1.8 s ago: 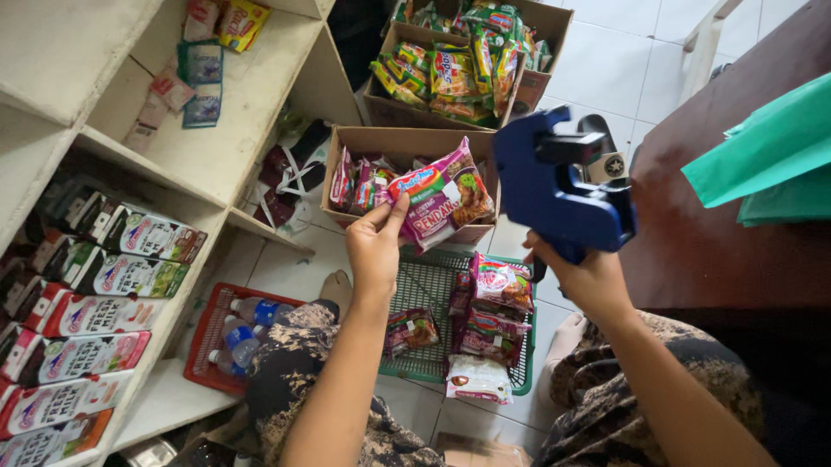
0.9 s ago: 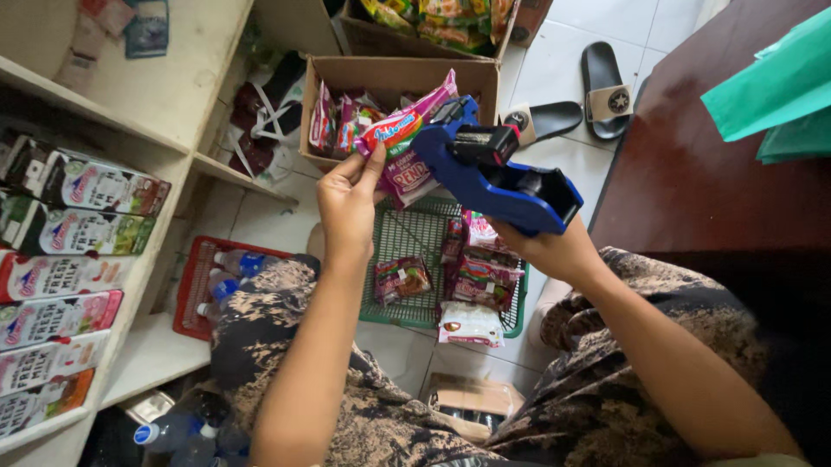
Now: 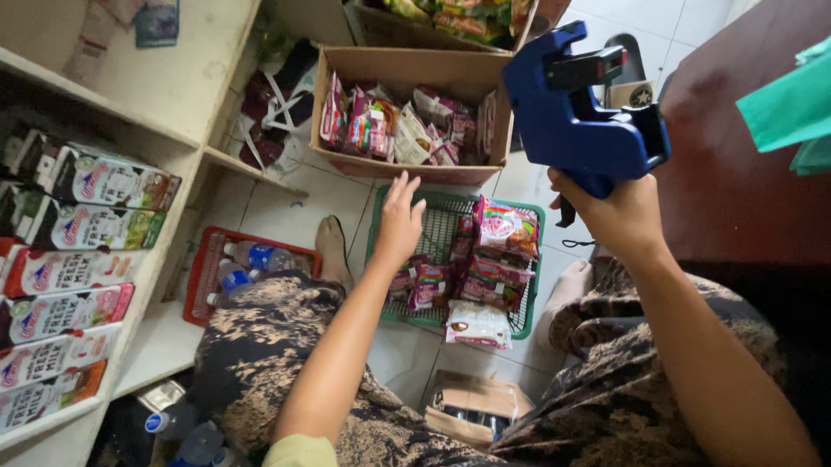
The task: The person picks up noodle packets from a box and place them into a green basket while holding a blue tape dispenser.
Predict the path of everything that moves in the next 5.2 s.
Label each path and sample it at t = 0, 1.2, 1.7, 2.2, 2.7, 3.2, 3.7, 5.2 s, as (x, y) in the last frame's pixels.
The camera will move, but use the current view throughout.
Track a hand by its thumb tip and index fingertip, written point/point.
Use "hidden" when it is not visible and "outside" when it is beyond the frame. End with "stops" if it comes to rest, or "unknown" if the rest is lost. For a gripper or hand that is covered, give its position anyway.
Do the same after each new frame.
blue price label gun: (582, 117) (565, 80) (580, 93) (573, 95) (574, 89) (593, 89) (594, 85) (526, 141)
purple Rendang noodle packet: hidden (421, 142) (430, 109) (453, 171) (486, 161) (497, 154) (490, 151) (425, 134)
left hand: (421, 204)/(415, 182) (435, 169)/(441, 157) (414, 91)/(412, 86) (397, 144)/(406, 132) (422, 126)/(438, 123) (435, 130)/(448, 136) (425, 131)/(443, 135) (385, 115)/(399, 125)
right hand: (552, 175)/(559, 170) (541, 141)/(547, 147) (555, 146)/(559, 153) (531, 168)/(540, 160) (542, 160)/(540, 153) (560, 149)/(554, 145) (561, 148)/(552, 141) (515, 202)/(531, 177)

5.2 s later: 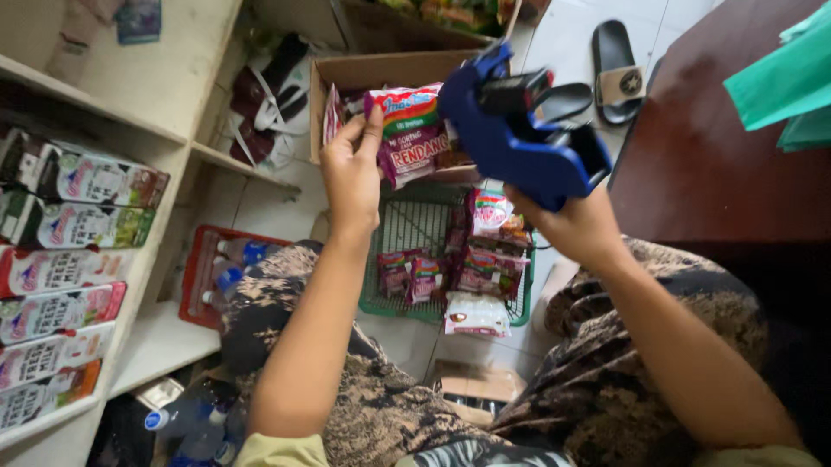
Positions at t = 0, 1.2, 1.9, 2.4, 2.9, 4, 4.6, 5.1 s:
blue price label gun: (519, 132) (574, 54) (562, 71) (446, 48) (326, 85) (307, 87) (312, 77) (334, 73)
purple Rendang noodle packet: (415, 132) (418, 283) stops
purple Rendang noodle packet: hidden (390, 108) (399, 105) (322, 199) (266, 196) (247, 188) (245, 183) (259, 181)
left hand: (375, 113)/(391, 122) (404, 128)/(376, 105) (394, 123)/(387, 107) (269, 180)/(280, 167) (208, 191)/(228, 188) (190, 184)/(211, 173) (184, 176)/(213, 177) (173, 168)/(217, 158)
right hand: (512, 195)/(526, 169) (549, 119)/(557, 121) (543, 131)/(549, 133) (437, 137)/(450, 123) (327, 168)/(338, 145) (307, 165)/(318, 148) (304, 165)/(315, 136) (325, 167)/(343, 138)

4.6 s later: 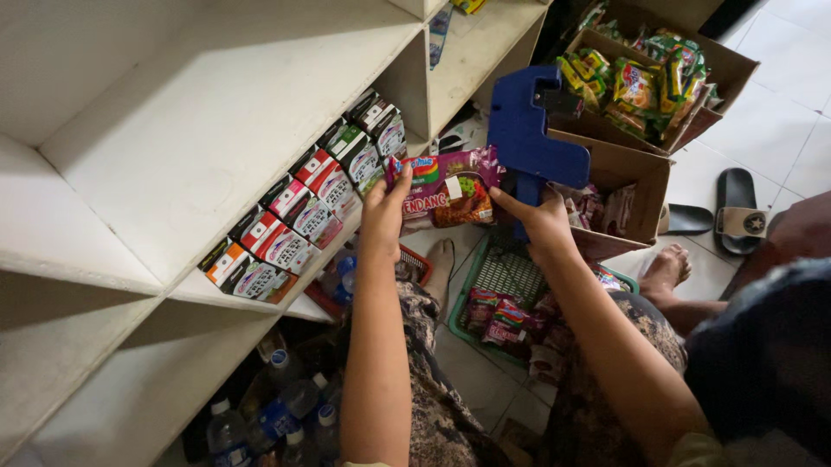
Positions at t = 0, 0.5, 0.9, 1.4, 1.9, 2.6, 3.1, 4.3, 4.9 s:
blue price label gun: (532, 139) (551, 142) (593, 173) (715, 218) (730, 238) (738, 235) (656, 238) (750, 230) (690, 194)
purple Rendang noodle packet: (445, 189) (462, 191) (495, 204) (595, 233) (626, 256) (589, 213) (566, 197) (515, 280) (515, 280)
left hand: (406, 168)/(413, 178) (414, 160)/(428, 165) (453, 166)/(463, 182) (558, 198)/(562, 210) (591, 230)/(591, 233) (551, 202)/(552, 208) (539, 193)/(539, 199) (531, 257)/(527, 242) (493, 223)/(492, 194)
right hand: (496, 194)/(505, 178) (513, 200)/(525, 187) (551, 224)/(558, 211) (654, 262)/(668, 250) (682, 279)/(684, 273) (682, 280)/(682, 275) (638, 280)/(657, 262) (702, 268)/(707, 269) (659, 228)/(657, 235)

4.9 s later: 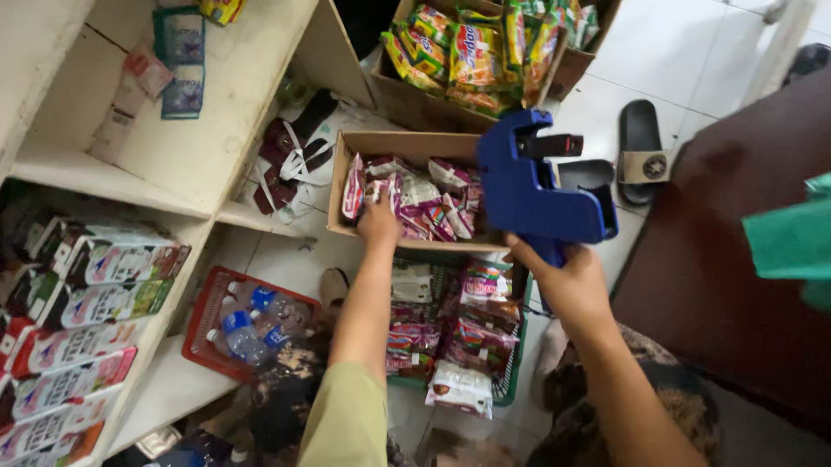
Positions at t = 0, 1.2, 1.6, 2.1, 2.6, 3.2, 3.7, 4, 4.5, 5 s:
blue price label gun: (543, 188) (543, 191) (540, 191) (533, 195) (550, 205) (537, 216) (561, 223) (577, 214) (550, 265) (482, 289)
purple Rendang noodle packet: (383, 195) (413, 244) (444, 261) (439, 251) (447, 256) (443, 255) (462, 257) (464, 251) (434, 228) (421, 220)
left hand: (391, 220)/(381, 187) (381, 266)/(365, 240) (408, 280)/(412, 253) (392, 258)/(406, 245) (402, 255)/(410, 258) (400, 256)/(408, 258) (413, 260)/(425, 264) (404, 250)/(416, 255) (375, 241)/(391, 247) (377, 238)/(387, 255)
right hand: (513, 241)/(519, 242) (514, 257)/(523, 242) (503, 266)/(521, 254) (503, 268)/(516, 251) (514, 282)/(517, 258) (495, 292)/(508, 266) (510, 291)/(525, 271) (520, 285)/(539, 273) (521, 319)/(528, 300) (482, 341)/(488, 317)

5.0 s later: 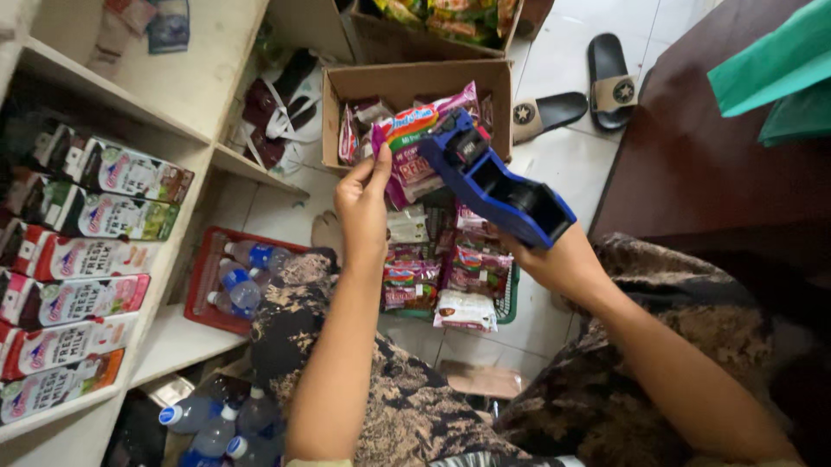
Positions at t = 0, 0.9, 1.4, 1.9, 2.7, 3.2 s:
blue price label gun: (493, 182) (566, 124) (570, 66) (576, 84) (559, 85) (541, 87)
purple Rendang noodle packet: (422, 145) (440, 230) stops
purple Rendang noodle packet: hidden (419, 154) (419, 154) (431, 156) (430, 174) (463, 143)
left hand: (385, 149)/(396, 169) (414, 206)/(409, 192) (433, 147)/(428, 130) (433, 145)/(428, 149) (380, 143)/(378, 146) (408, 125)/(413, 126)
right hand: (499, 232)/(502, 208) (543, 190)/(553, 182) (546, 135)/(554, 133) (553, 133)/(562, 128) (532, 151)/(538, 148) (516, 166)/(525, 151)

